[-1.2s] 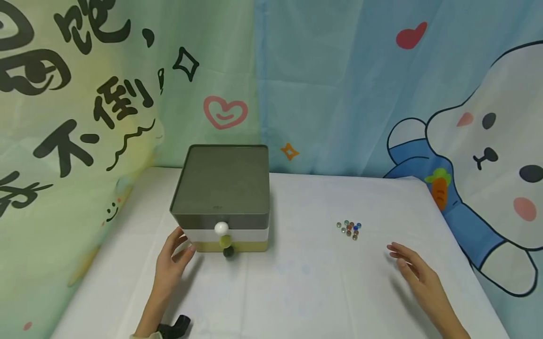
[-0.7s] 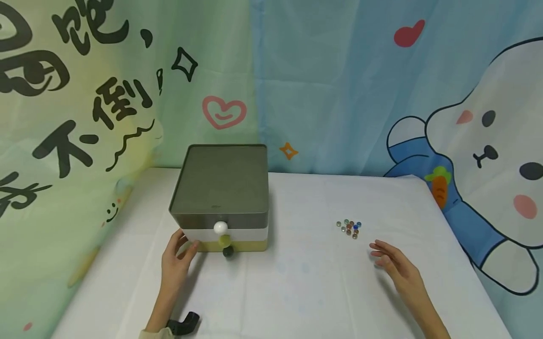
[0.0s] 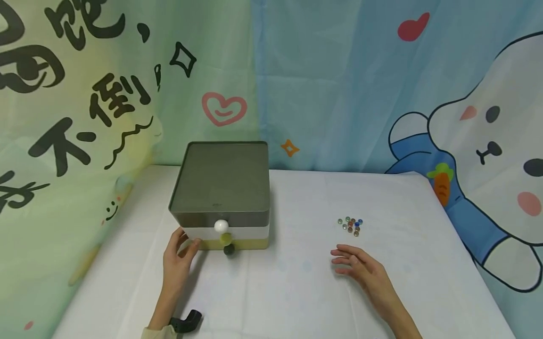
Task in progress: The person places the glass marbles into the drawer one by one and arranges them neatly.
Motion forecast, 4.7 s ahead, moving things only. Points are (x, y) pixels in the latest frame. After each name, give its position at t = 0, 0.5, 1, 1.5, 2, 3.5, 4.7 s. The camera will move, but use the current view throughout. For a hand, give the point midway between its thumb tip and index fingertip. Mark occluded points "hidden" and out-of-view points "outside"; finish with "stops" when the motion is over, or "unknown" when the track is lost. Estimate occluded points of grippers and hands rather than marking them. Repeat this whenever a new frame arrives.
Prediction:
yellow-green drawer with dark knob: (230, 244) (230, 244) (230, 244) (230, 244) (230, 244) (232, 245) (229, 260)
right hand: (348, 249) (308, 259) (275, 261) (252, 251) (245, 247) (238, 248) (236, 282)

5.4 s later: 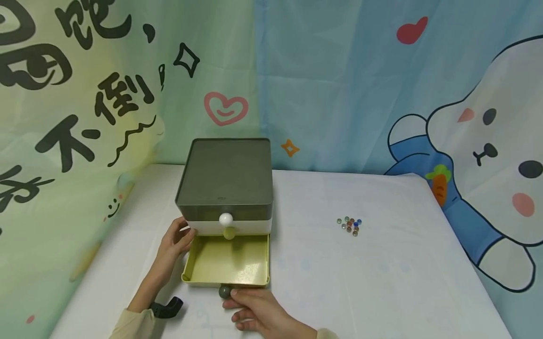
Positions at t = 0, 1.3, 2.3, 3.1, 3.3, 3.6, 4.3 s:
small drawer cabinet with dark green top: (227, 183) (227, 183) (230, 180) (233, 177) stops
yellow-green drawer with dark knob: (227, 262) (233, 261) (234, 257) (235, 253) (235, 253) (234, 254) (232, 258)
left hand: (204, 221) (206, 221) (212, 215) (216, 211) stops
right hand: (237, 290) (279, 274) (278, 258) (278, 256) (278, 258) (278, 263) (274, 274)

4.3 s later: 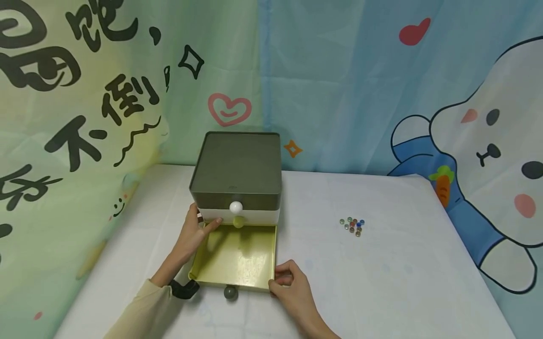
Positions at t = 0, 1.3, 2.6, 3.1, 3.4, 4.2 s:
left hand: (220, 207) (223, 202) (219, 225) (218, 233) stops
right hand: (277, 274) (284, 269) (301, 252) (332, 237) (345, 232) (364, 225)

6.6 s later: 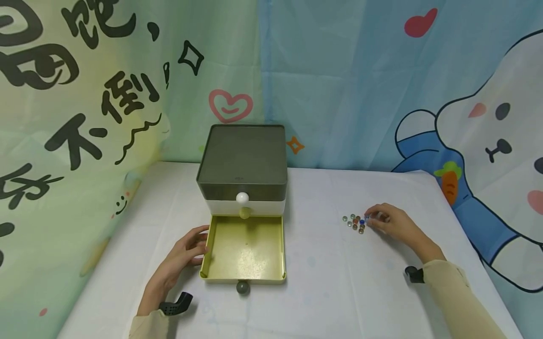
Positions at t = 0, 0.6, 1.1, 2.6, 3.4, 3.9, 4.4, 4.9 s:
light blue glass marble: (367, 218) (359, 214) (338, 216) (270, 232) (251, 240) (243, 242) (246, 246) (249, 248)
right hand: (370, 217) (362, 214) (342, 216) (277, 232) (257, 241) (251, 242) (253, 245) (257, 248)

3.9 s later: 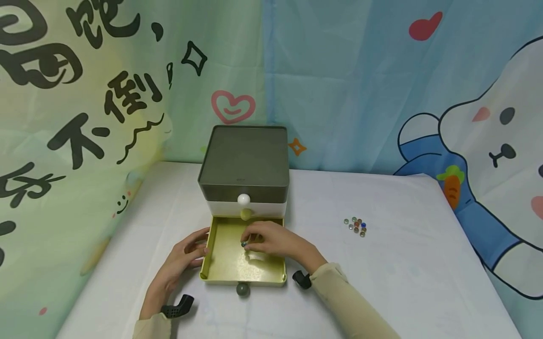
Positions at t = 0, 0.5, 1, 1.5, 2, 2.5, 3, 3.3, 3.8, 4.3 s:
light blue glass marble: (243, 244) (246, 247) (250, 249) (250, 250) (248, 256) (247, 278) stops
right hand: (252, 244) (253, 246) (258, 249) (258, 248) (257, 248) (257, 246) (265, 240) (275, 233) (298, 228) (320, 225)

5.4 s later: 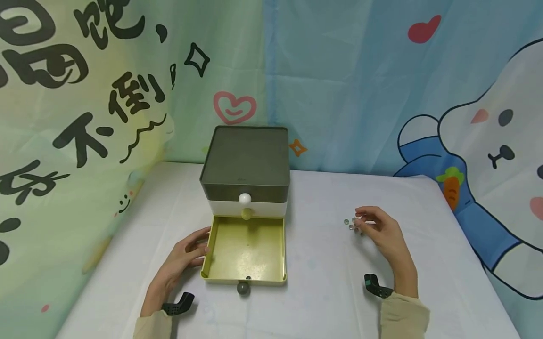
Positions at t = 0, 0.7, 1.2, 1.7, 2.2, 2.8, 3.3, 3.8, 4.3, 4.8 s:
amber glass marble: (363, 230) (363, 230) (363, 230) (363, 229) (363, 229) (366, 223) (362, 216) (347, 216) (328, 218) (315, 217)
right hand: (360, 215) (370, 223) (369, 226) (369, 228) (370, 228) (373, 221) (368, 212) (354, 210) (337, 213) (322, 217)

